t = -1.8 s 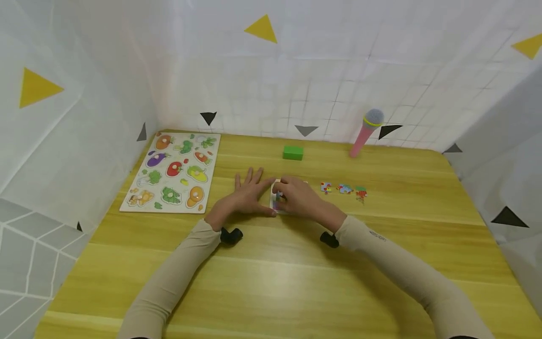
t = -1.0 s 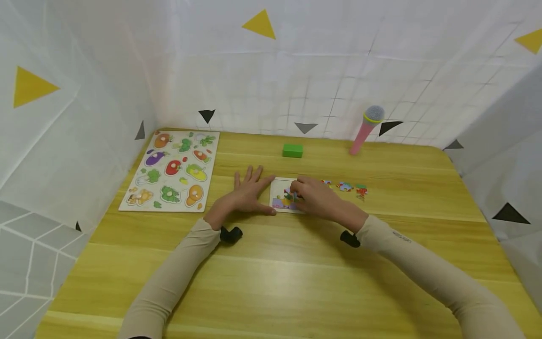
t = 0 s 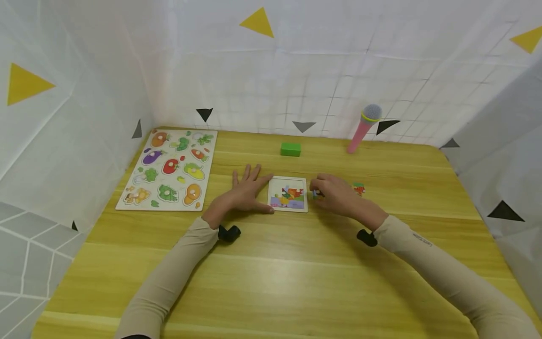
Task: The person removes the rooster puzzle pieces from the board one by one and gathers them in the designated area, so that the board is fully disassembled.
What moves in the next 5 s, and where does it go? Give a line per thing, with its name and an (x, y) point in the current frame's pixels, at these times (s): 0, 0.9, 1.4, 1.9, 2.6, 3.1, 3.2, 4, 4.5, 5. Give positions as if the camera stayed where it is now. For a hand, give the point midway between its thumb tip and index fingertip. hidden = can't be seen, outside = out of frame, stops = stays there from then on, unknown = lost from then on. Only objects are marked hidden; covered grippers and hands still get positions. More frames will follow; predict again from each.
light blue multicolored jigsaw piece: (315, 194) (321, 195) (323, 194) stops
right hand: (318, 197) (325, 198) (326, 198) (326, 198) (319, 196) (301, 196) (298, 196) (290, 195) stops

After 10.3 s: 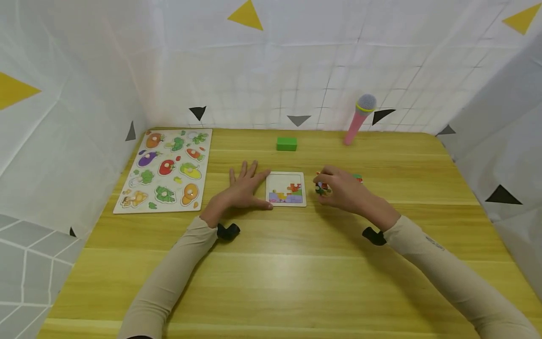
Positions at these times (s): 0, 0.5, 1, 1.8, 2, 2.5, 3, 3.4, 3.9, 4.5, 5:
dark green and red jigsaw piece: (321, 188) (328, 189) (335, 190) stops
right hand: (321, 192) (330, 194) (338, 195) (343, 194) (343, 195) (343, 196) (344, 195) (343, 195) (343, 195) (343, 194) (333, 190)

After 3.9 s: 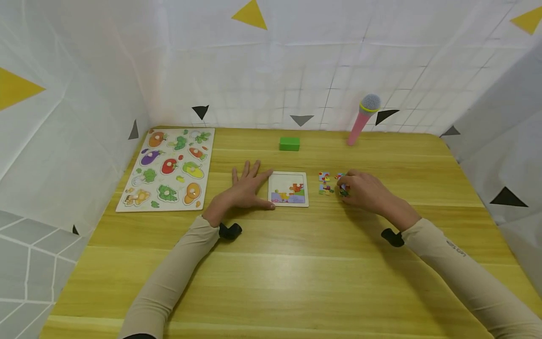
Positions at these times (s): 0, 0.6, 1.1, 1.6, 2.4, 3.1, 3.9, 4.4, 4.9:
right hand: (346, 195) (346, 195) (335, 191) (320, 190) (304, 190) (296, 190) stops

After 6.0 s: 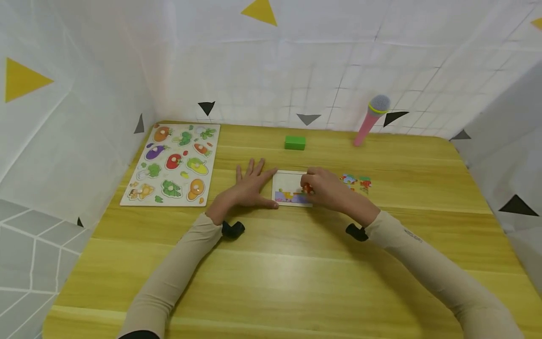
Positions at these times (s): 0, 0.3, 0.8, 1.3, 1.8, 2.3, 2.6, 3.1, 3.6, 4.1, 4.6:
red-orange jigsaw piece: (307, 188) (314, 190) (322, 192) (327, 196) (336, 197) (347, 198) (353, 199) (359, 197) (363, 197) (366, 193) (366, 193)
right hand: (310, 193) (316, 194) (325, 197) (329, 201) (339, 202) (348, 203) (353, 203) (360, 202) (365, 201) (367, 199) (368, 197)

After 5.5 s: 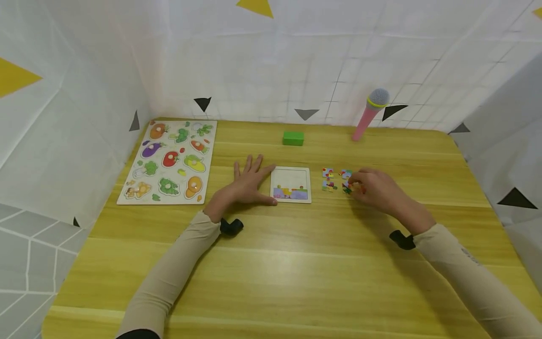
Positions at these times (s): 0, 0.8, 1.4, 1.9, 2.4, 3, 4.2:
right hand: (357, 189) (325, 188) (297, 189) (287, 190) (281, 192) stops

